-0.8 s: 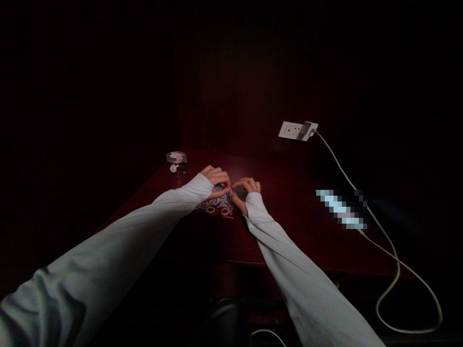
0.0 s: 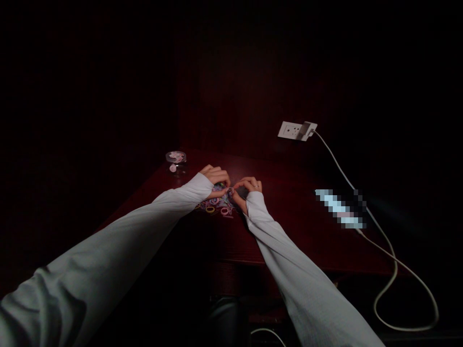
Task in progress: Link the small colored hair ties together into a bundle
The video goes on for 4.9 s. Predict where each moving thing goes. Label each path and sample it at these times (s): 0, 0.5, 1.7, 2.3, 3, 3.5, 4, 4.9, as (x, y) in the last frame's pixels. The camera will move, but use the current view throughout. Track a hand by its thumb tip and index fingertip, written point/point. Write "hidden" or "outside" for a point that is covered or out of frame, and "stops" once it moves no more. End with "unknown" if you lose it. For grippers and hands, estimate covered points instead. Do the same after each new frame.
left hand: (227, 188)/(225, 188) (225, 186)/(223, 186) (217, 180)/(218, 178) (226, 186)/(226, 186) (231, 183)/(229, 184) (231, 183)/(229, 185) (231, 185)/(229, 186) (231, 184)/(225, 188)
right hand: (231, 190)/(232, 190) (227, 195)/(227, 193) (234, 184)/(233, 195) (229, 191)/(230, 193) (227, 190)/(224, 187) (225, 193)/(224, 192) stops

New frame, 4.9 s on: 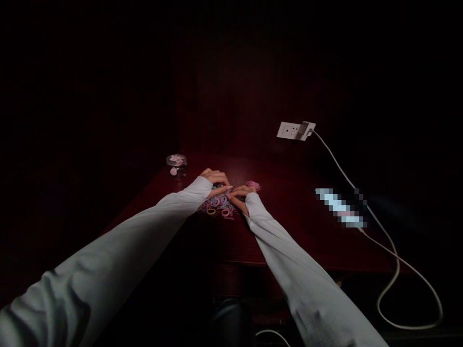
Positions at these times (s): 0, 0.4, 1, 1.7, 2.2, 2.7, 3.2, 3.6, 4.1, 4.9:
left hand: (231, 186)/(226, 190) (224, 173)/(220, 179) (231, 186)/(226, 190) (230, 182)/(223, 188) (229, 183)/(222, 188) (228, 183)/(221, 188) (229, 184)/(223, 188) (229, 183)/(224, 187) (229, 184)/(223, 189) (231, 189)/(223, 191)
right hand: (225, 195)/(225, 197) (223, 198)/(224, 201) (225, 196)/(224, 197) (230, 189)/(227, 195) stops

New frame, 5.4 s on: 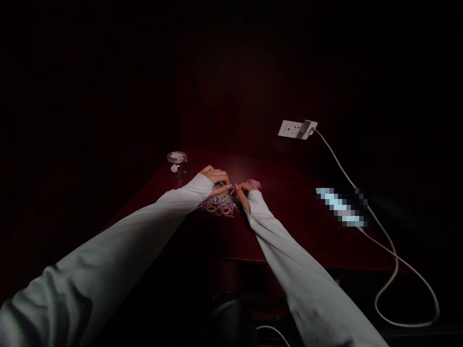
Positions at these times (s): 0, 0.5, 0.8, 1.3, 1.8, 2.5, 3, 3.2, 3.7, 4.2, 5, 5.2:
small bunch of pink hair ties: (234, 186) (235, 186) (234, 187) (234, 187) (234, 187) (234, 187) (233, 187) (234, 186) (234, 186) (234, 185) (242, 180) (258, 177)
left hand: (230, 185)/(224, 187) (230, 185)/(225, 188) (230, 184)/(225, 187) (229, 183)/(225, 187) (229, 184)/(225, 187) (229, 185)/(225, 188) (230, 185)/(225, 188) (230, 183)/(225, 187) (229, 182)/(225, 185) (227, 182)/(224, 184) (232, 184)/(229, 186) (224, 176)/(222, 178)
right hand: (233, 184)/(231, 193) (234, 183)/(231, 193) (233, 185)/(231, 194) (233, 186)/(231, 194) (232, 186)/(231, 194) (233, 186)/(230, 194) (234, 187)/(231, 194) (234, 186)/(232, 193) (235, 184)/(232, 190) (235, 184)/(234, 190) (243, 178)/(240, 183) (260, 176)/(258, 178)

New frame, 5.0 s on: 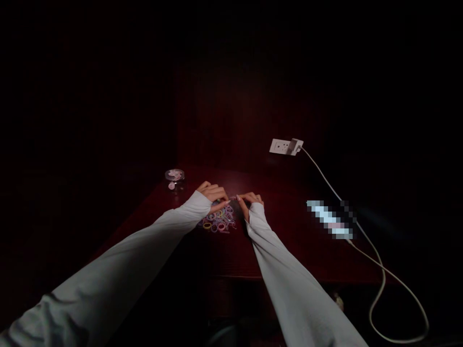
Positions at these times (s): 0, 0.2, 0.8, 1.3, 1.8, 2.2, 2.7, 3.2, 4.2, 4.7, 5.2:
small bunch of pink hair ties: (236, 197) (251, 193) hidden hidden hidden hidden hidden hidden hidden hidden hidden
small pink hair tie: hidden hidden hidden hidden hidden (233, 213) (231, 205) stops
left hand: (227, 200)/(224, 202) (219, 193)/(217, 195) (207, 186)/(206, 189) (217, 191)/(214, 194) (218, 192)/(216, 197) (218, 190)/(217, 195) (227, 204)/(227, 204) (228, 204)/(226, 207) (224, 202)/(220, 206) stops
right hand: (237, 194)/(234, 199) (253, 192)/(252, 193) (263, 187)/(258, 195) (232, 203)/(230, 203) (230, 215)/(231, 211) (230, 214)/(230, 215) (230, 205)/(229, 207) stops

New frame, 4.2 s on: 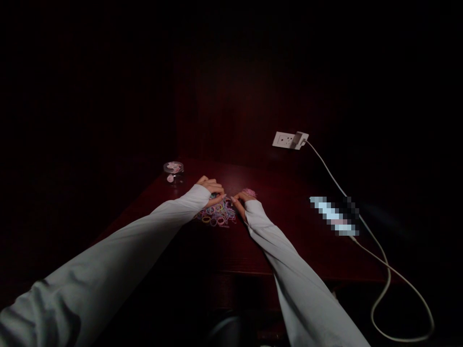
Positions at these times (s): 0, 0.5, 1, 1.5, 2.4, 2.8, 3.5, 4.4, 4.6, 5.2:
small pink hair tie: (229, 198) (229, 197) (229, 197) (230, 198) (228, 198) (228, 200) (229, 197) (231, 197) (233, 192) (252, 195)
left hand: (224, 195)/(219, 199) (225, 197)/(220, 200) (225, 195)/(221, 199) (224, 195)/(220, 198) (224, 196)/(222, 200) (224, 196)/(221, 200) (223, 194)/(222, 197) (225, 196)/(221, 200) (224, 197)/(221, 200) (207, 176)/(206, 182)
right hand: (231, 197)/(232, 204) (229, 197)/(230, 201) (231, 196)/(231, 201) (232, 196)/(232, 202) (230, 198)/(230, 202) (229, 199)/(229, 203) (230, 196)/(230, 200) (234, 196)/(233, 201) (237, 192)/(236, 197) (252, 189)/(255, 196)

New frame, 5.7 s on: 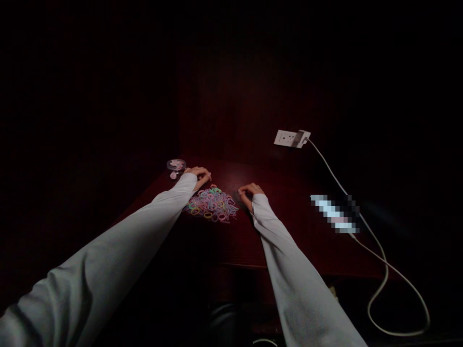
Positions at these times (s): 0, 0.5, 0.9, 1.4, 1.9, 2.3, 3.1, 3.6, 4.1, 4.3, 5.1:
left hand: (209, 173)/(208, 180) (218, 188)/(217, 188) (222, 209)/(225, 198) (222, 208)/(225, 200) (220, 196)/(222, 196) (218, 189)/(217, 189) (218, 190)/(218, 189) (216, 189)/(216, 191) (220, 195)/(221, 196) (217, 197)/(219, 197) (220, 193)/(221, 194)
right hand: (238, 191)/(236, 193) (233, 196)/(232, 196) (230, 198)/(234, 208) (232, 196)/(233, 212) (229, 197)/(231, 205) stops

